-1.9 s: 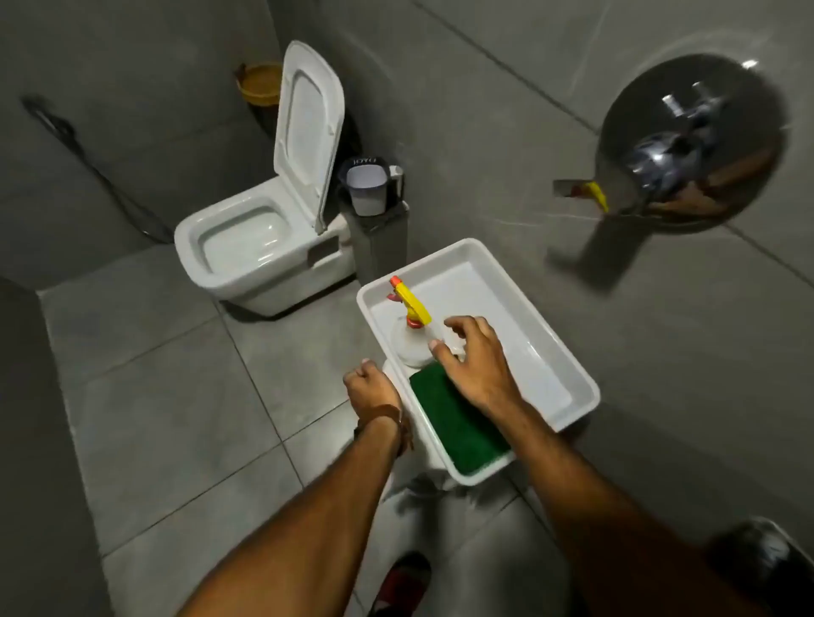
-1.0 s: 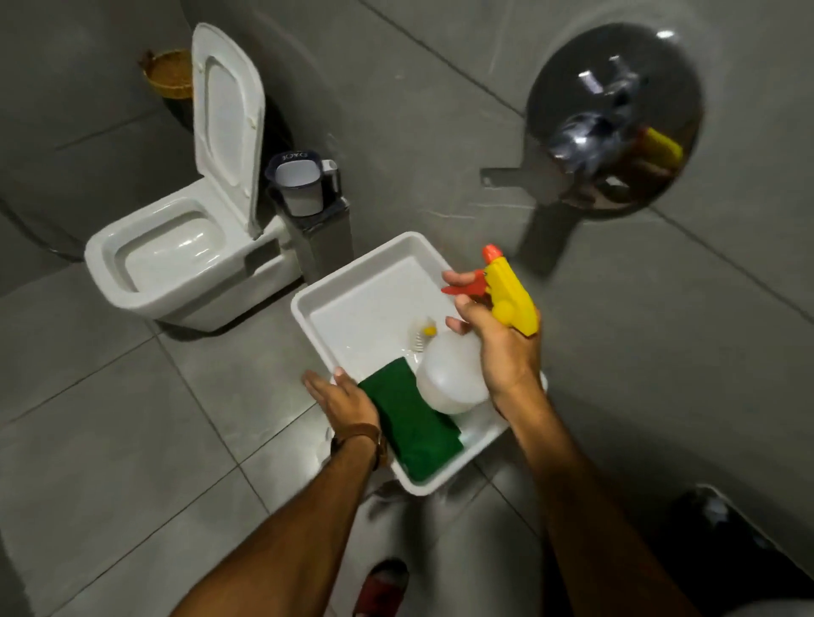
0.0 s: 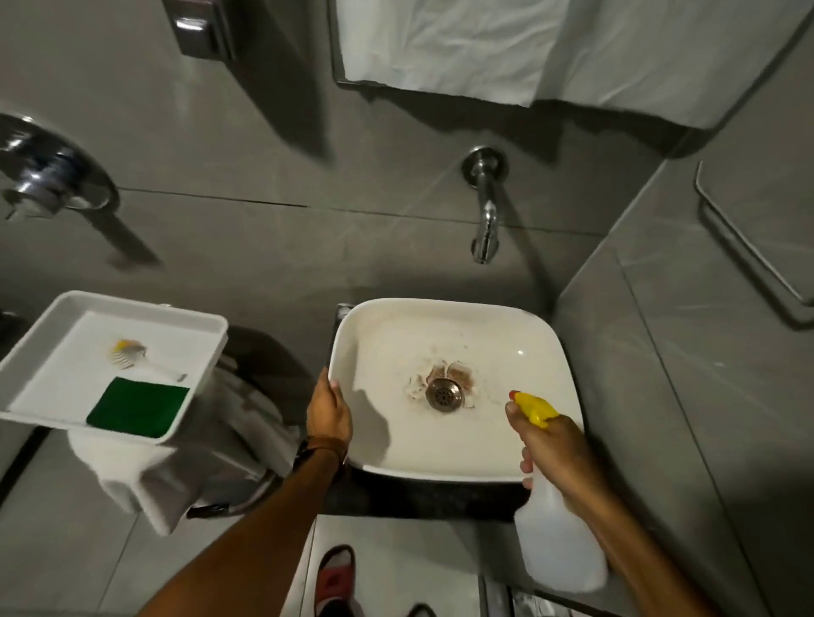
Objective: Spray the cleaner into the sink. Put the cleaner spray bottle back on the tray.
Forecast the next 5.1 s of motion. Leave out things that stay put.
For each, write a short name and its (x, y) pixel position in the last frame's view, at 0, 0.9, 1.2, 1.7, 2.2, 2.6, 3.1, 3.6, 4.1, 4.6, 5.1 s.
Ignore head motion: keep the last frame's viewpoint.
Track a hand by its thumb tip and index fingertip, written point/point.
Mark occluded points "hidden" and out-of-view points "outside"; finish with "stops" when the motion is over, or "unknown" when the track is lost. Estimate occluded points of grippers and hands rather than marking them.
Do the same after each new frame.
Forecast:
white spray bottle with yellow trigger head: (552, 509) (523, 478) (535, 491) (530, 451) (540, 483) (539, 486) (501, 486) (284, 395) (75, 372) (84, 390) (84, 390)
white scrub brush with yellow tip: (140, 359) (140, 359) (140, 359) (140, 359) (140, 359) (140, 359) (140, 359) (140, 359) (141, 355) (143, 352) (166, 343)
left hand: (334, 380)/(331, 370) (334, 379)/(332, 368) (334, 380)/(331, 368) (334, 380)/(332, 368) (333, 379)/(330, 369) (334, 380)/(332, 369) (331, 379)/(327, 370) (134, 384)/(129, 378) (58, 418)/(34, 431) (68, 419)/(41, 426) (66, 420)/(42, 430)
right hand: (509, 402)/(504, 394) (501, 380)/(498, 396) (514, 391)/(510, 400) (518, 361)/(514, 372) (515, 387)/(514, 404) (515, 395)/(512, 396) (455, 397)/(460, 421) (184, 332)/(170, 306) outside (118, 365)/(99, 345) (155, 345)/(162, 343)

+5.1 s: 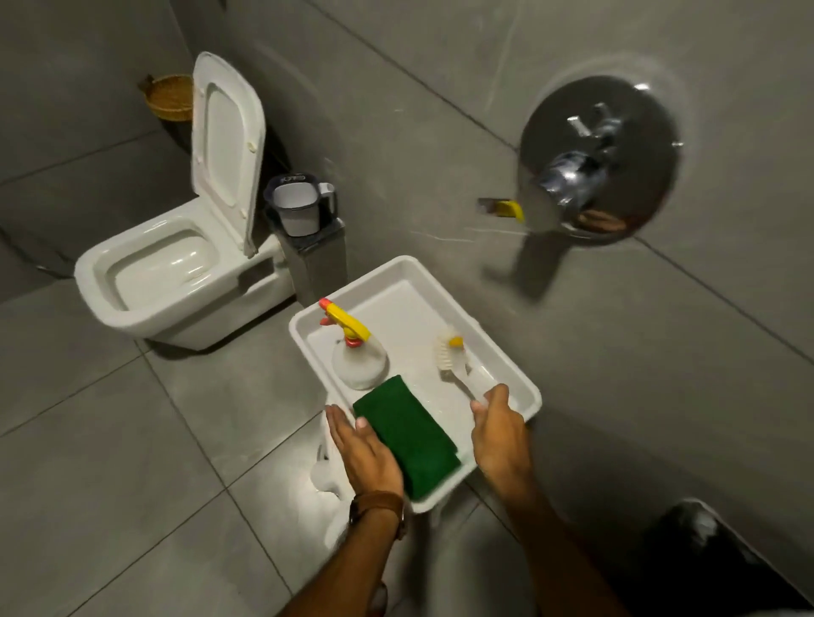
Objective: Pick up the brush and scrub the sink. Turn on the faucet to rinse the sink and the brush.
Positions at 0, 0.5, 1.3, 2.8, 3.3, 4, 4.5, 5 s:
white scrub brush with yellow tip: (458, 371) outside outside outside outside outside outside outside
left hand: (358, 421)/(332, 407) outside/(670, 602) outside outside outside outside outside unknown
right hand: (478, 402)/(486, 406) outside outside outside outside outside outside outside

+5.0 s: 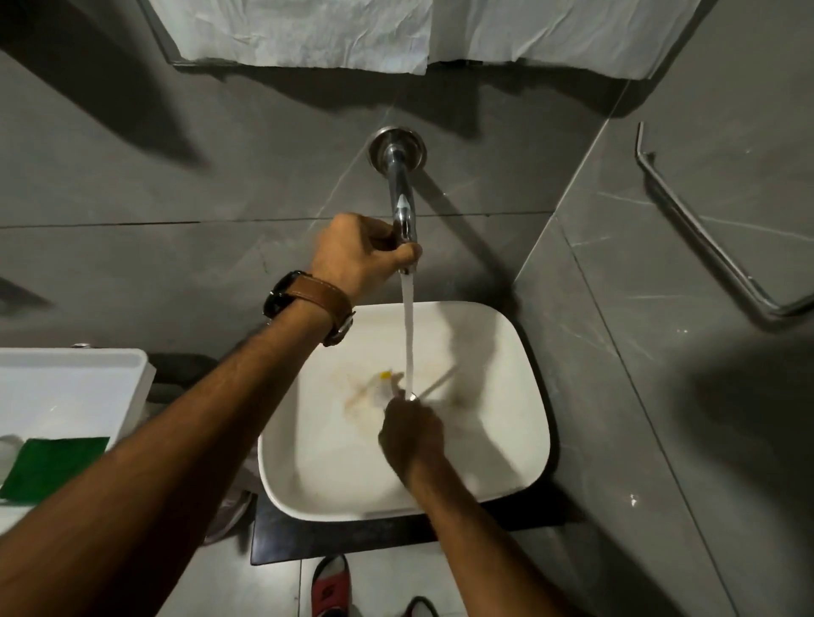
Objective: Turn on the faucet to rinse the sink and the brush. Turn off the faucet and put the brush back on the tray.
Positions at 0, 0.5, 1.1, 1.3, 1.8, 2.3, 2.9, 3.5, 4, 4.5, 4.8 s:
white scrub brush with yellow tip: (389, 389) (399, 409) (430, 355) (429, 336) (383, 359) (455, 351) (432, 381) (423, 410) (422, 429) (307, 405) (126, 411)
left hand: (420, 246)/(407, 246) (421, 251)/(410, 245) (422, 249)/(409, 246) (421, 250)/(409, 246) (421, 251)/(408, 247) (423, 254)/(409, 248) (424, 253)/(408, 248) (433, 251)/(395, 244) (404, 275)/(378, 279) (157, 404)/(184, 414) outside/(8, 466)
right hand: (404, 411)/(401, 411) (413, 430)/(400, 435) (450, 365)/(433, 367) (450, 350)/(432, 352) (411, 380)/(395, 380) (479, 367)/(466, 370) (459, 392)/(452, 399) (447, 425)/(453, 436) (441, 423)/(441, 432) (326, 413)/(322, 410) (157, 410)/(161, 407)

